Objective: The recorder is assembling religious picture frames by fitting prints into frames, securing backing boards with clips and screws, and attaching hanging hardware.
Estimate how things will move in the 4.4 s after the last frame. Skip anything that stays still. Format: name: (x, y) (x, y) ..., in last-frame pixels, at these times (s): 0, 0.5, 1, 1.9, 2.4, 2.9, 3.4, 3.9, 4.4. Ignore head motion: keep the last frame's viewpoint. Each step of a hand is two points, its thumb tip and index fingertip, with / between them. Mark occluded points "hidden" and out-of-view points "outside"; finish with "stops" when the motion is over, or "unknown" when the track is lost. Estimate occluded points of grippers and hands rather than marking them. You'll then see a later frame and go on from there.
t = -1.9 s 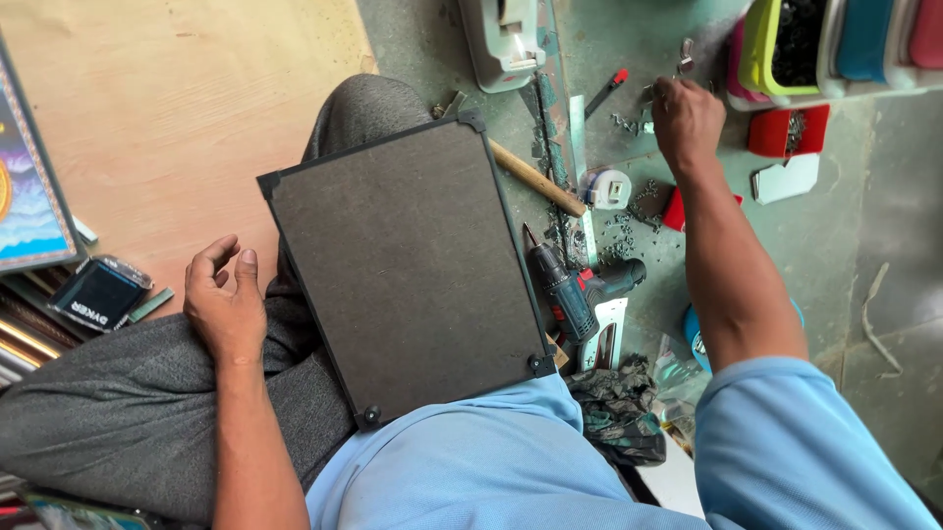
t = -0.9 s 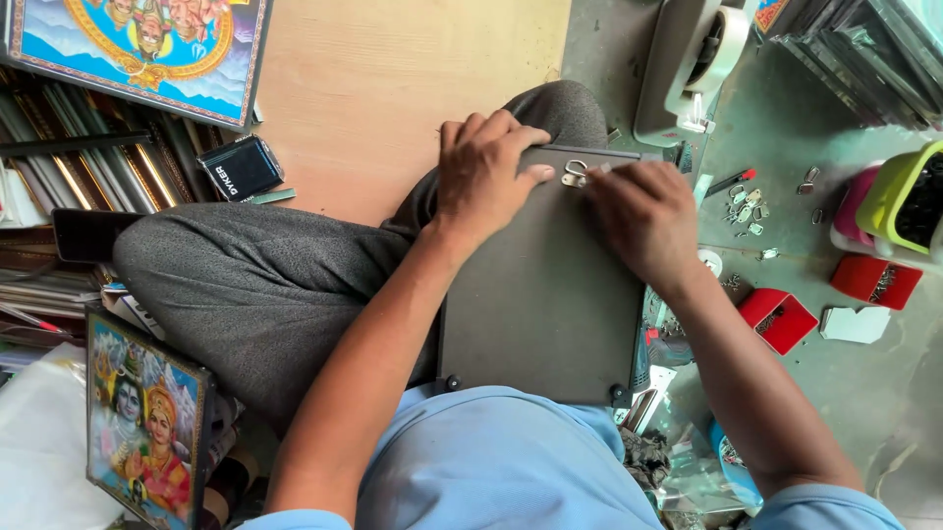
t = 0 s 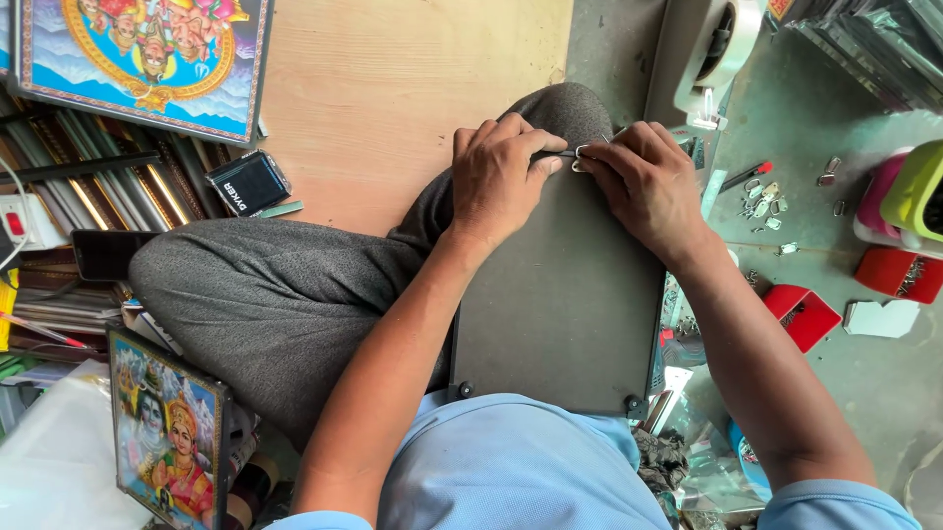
left hand: (560, 160)/(560, 146) (560, 159)/(558, 148) (566, 162)/(566, 142) (564, 165)/(567, 150) (563, 165)/(564, 149) (560, 164)/(565, 152) (578, 169)/(566, 158) (576, 168)/(569, 165) (575, 166)/(568, 168)
right hand: (585, 164)/(588, 151) (579, 156)/(579, 147) (600, 155)/(600, 128) (593, 150)/(595, 147) (579, 157)/(585, 150) (584, 162)/(581, 134) (594, 171)/(589, 134) (657, 250)/(661, 222) (733, 241)/(733, 227)

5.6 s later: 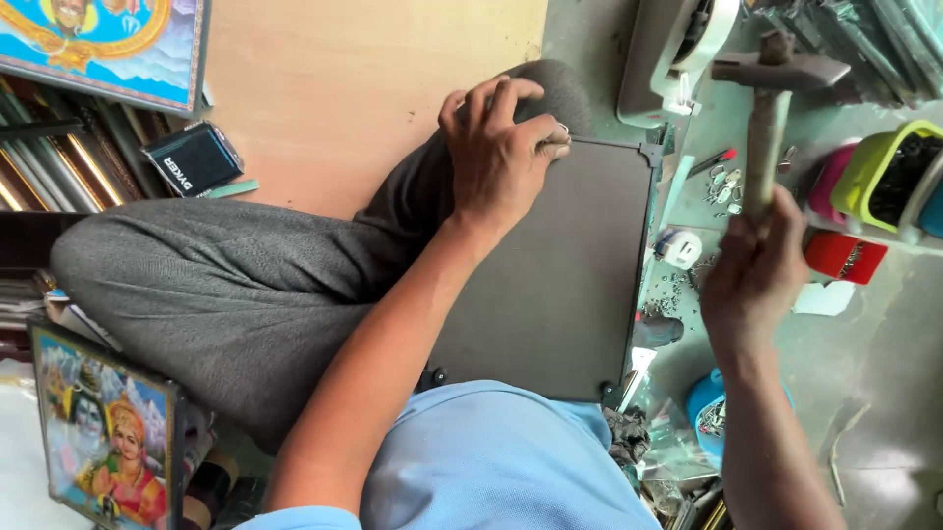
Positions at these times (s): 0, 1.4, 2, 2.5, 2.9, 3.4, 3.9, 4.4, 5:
metal D-ring hanger: (564, 137) (572, 129) (570, 125) (566, 123) (565, 117) (571, 125) (570, 127) (568, 130) (573, 135)
wooden-handled hammer: (766, 140) (659, 242) stops
grey tape dispenser: (672, 56) (672, 56) (672, 56) (672, 56) (672, 56) (672, 56) (736, 1) outside (685, 32)
left hand: (558, 148)/(555, 142) (560, 135)/(563, 117) (561, 133)/(566, 117) (555, 126)/(555, 117) (552, 121)/(554, 112) (561, 127)/(563, 118) (561, 134)/(561, 123) stops
right hand: (733, 218)/(749, 192) outside outside outside outside (670, 80)/(790, 25) (681, 83)/(762, 43) (675, 48)/outside (577, 158)/(582, 126)

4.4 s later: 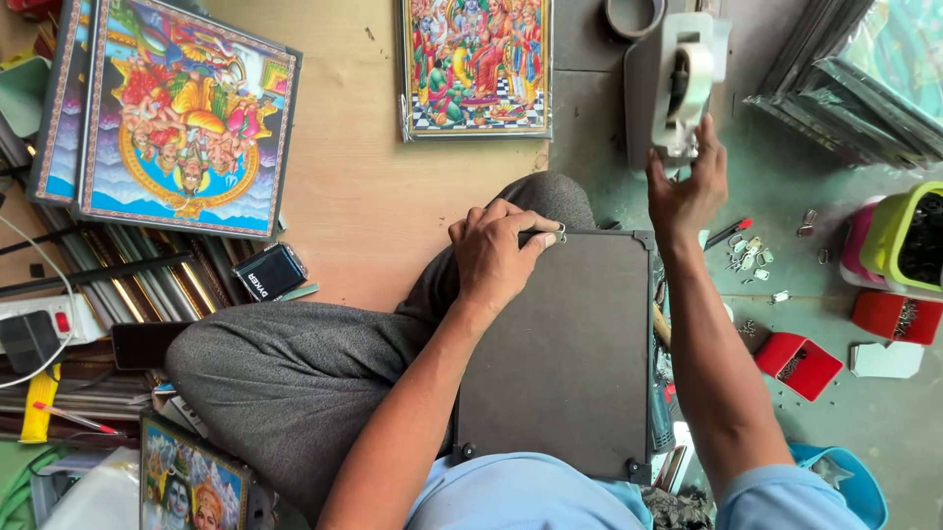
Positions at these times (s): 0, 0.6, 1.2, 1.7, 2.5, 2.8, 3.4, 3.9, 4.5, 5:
grey tape dispenser: (670, 91) (661, 129) stops
right hand: (657, 153)/(714, 112) (568, 257)/(569, 231) (606, 215)/(611, 215) (666, 216)/(667, 207) (734, 355)/(743, 352) (713, 347)/(721, 341) (717, 302)/(722, 303) (722, 331)/(725, 333) (674, 244)/(685, 244) (561, 239)/(567, 235)

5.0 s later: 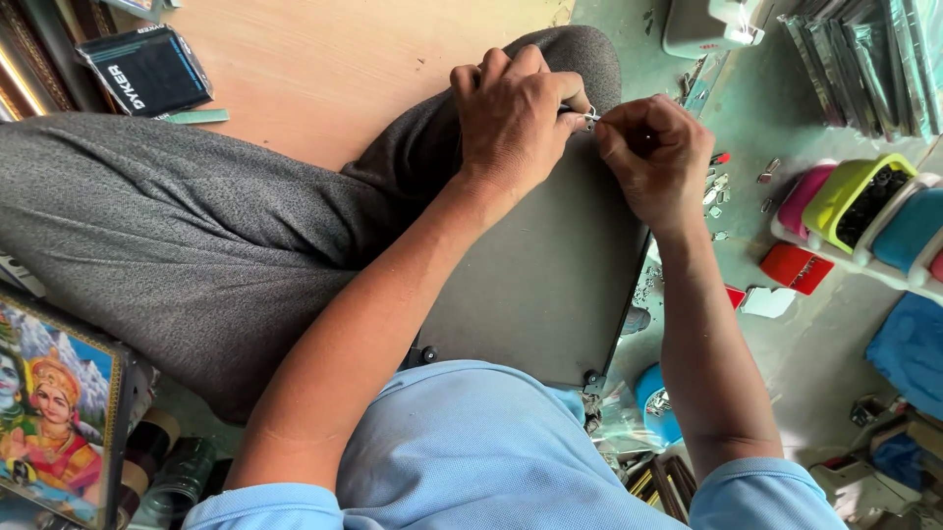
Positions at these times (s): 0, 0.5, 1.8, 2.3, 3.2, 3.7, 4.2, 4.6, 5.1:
right hand: (598, 129)/(609, 125) (592, 128)/(603, 122) (592, 125)/(601, 116) (602, 130)/(615, 126) (590, 129)/(603, 119) (594, 128)/(609, 119) (682, 193)/(678, 185) (653, 211)/(658, 191) (733, 238)/(751, 202)

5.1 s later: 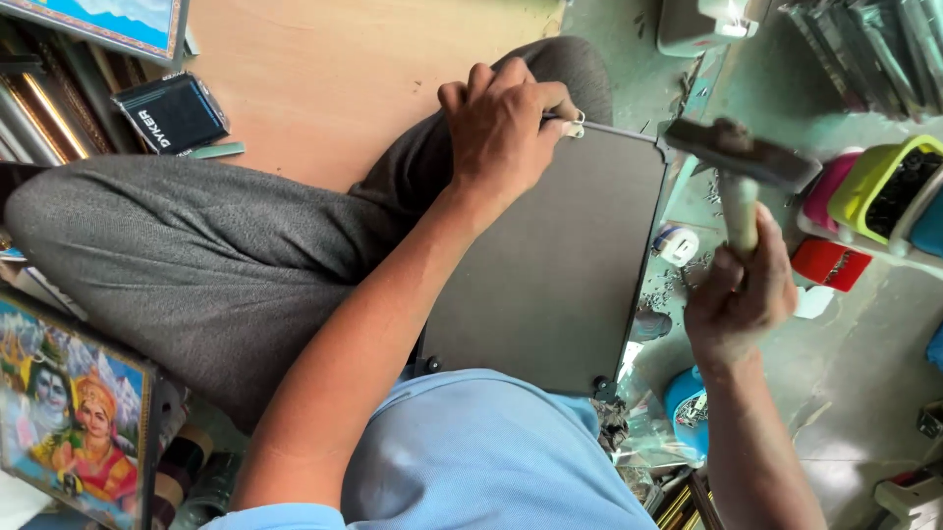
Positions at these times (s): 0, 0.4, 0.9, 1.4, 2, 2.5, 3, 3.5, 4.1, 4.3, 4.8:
black picture frame with dark backing board: (542, 259) (545, 257) (558, 259) (551, 266) (553, 265) (557, 268) stops
metal D-ring hanger: (575, 127) (575, 127) (588, 130) (596, 137) (592, 141) (594, 140) (598, 138) stops
wooden-handled hammer: (740, 206) (712, 136) (671, 199) stops
cordless drill: (650, 324) (650, 324) (656, 326) (643, 328) (802, 219) (743, 156) (749, 114) (755, 105) (744, 108) (738, 107) (735, 116)
left hand: (564, 128)/(563, 120) (564, 132)/(571, 119) (576, 132)/(581, 119) (580, 135)/(586, 128) (585, 140)/(588, 130) (575, 130)/(597, 142) (568, 126)/(596, 127) stops
right hand: (713, 238)/(726, 201) (719, 201)/(733, 173) (645, 355)/(641, 311) (634, 355)/(637, 302) (770, 254)/(781, 230) (726, 210)/(740, 160) (747, 187)/(765, 122) (760, 181)/(768, 113) (756, 182)/(758, 114) (752, 179)/(758, 118) (758, 184)/(765, 122)

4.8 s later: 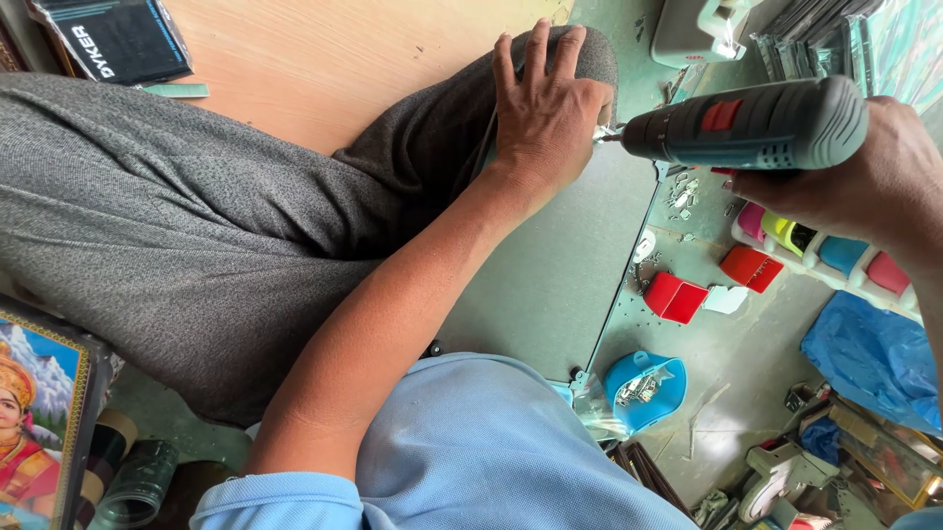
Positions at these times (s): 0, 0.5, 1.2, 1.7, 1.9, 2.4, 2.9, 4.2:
black picture frame with dark backing board: (547, 256) (553, 242) (600, 238) (594, 245) (588, 244) (594, 246) (591, 241) (577, 237)
metal D-ring hanger: (601, 134) (603, 119) (638, 113) (635, 121) (628, 117) (632, 116) (641, 113) (635, 100)
cordless drill: (748, 127) (734, 231) (638, 301) (626, 297) (622, 290) stops
left hand: (573, 108)/(591, 119) (601, 118)/(603, 106) (619, 136)/(639, 109) (614, 142)/(635, 113) (607, 142)/(630, 108) (609, 137)/(633, 94) (620, 129)/(650, 80) (608, 129)/(647, 75)
right hand: (744, 192)/(757, 134) (684, 246)/(705, 231) (609, 307)/(617, 284) (583, 313)/(606, 263) (598, 301)/(602, 274) (624, 254)/(628, 251) (604, 195)/(598, 195) (650, 103)/(667, 81)

